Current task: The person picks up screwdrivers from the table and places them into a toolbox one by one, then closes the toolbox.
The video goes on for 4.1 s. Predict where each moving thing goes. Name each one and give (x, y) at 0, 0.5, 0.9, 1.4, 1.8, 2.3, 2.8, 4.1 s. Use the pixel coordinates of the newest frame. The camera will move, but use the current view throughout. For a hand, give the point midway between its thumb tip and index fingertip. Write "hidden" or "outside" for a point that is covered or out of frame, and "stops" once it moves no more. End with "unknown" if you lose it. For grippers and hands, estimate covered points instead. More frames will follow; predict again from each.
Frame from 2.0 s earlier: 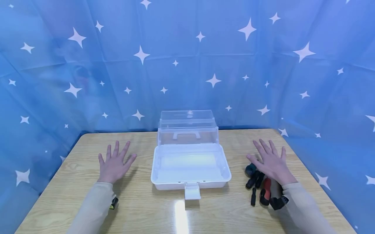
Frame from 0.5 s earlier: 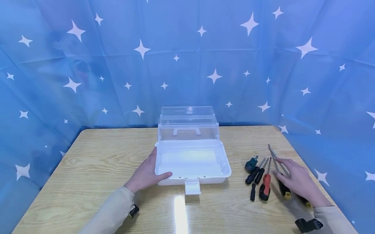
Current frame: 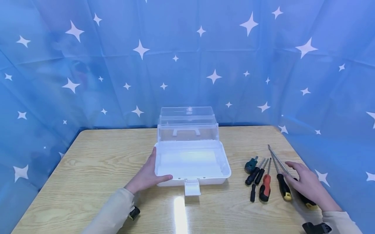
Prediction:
long screwdriver with black and yellow handle: (288, 174) (288, 174) (289, 175) (286, 169) (283, 163) (277, 159) (270, 158) (253, 156)
right hand: (289, 168) (294, 175) (297, 179) (295, 173) (294, 168) (286, 163) (278, 160) (259, 159)

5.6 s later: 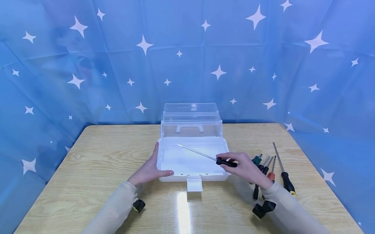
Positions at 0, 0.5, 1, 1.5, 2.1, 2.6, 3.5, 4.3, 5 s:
long screwdriver with black and yellow handle: (214, 159) (204, 159) (197, 163) (196, 166) (196, 168) (204, 172) stops
right hand: (224, 161) (215, 161) (208, 165) (207, 167) (208, 169) (208, 169) (222, 163) (235, 163) (247, 163)

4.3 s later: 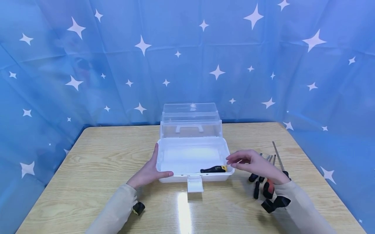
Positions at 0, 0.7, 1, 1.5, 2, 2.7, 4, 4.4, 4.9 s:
right hand: (235, 162) (247, 162) (251, 163) (256, 166) (263, 170) (274, 170) (292, 172) stops

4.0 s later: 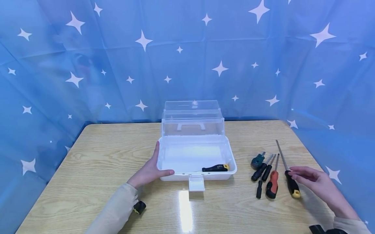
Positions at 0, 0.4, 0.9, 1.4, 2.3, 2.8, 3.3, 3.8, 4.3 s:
long screwdriver with black and yellow handle: (287, 169) (287, 169) (287, 169) (284, 166) (284, 160) (281, 158) (276, 157) (271, 154) (266, 151)
right hand: (296, 172) (298, 172) (297, 171) (295, 172) (296, 163) (291, 161) (287, 160) (284, 158) (280, 157)

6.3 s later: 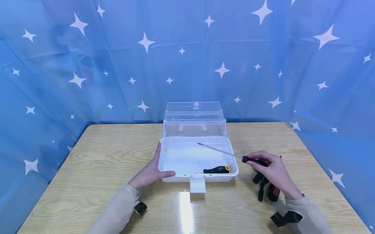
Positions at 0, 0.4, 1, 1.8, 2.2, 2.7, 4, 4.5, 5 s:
long screwdriver with black and yellow handle: (238, 157) (233, 157) (225, 157) (214, 159) (207, 159) (202, 160) (196, 153) stops
right hand: (253, 159) (248, 159) (239, 160) (228, 160) (221, 161) (216, 161) (216, 160) (229, 157) (239, 159)

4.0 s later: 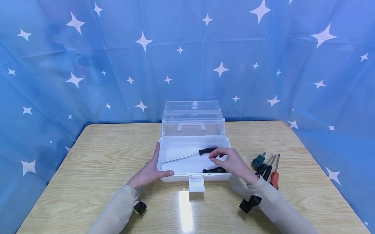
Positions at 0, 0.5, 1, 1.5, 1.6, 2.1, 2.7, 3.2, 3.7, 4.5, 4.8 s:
right hand: (215, 159) (228, 156) (238, 158) (245, 159) (246, 159) (257, 162) (263, 164) (269, 166) (273, 172) (280, 180) (277, 178)

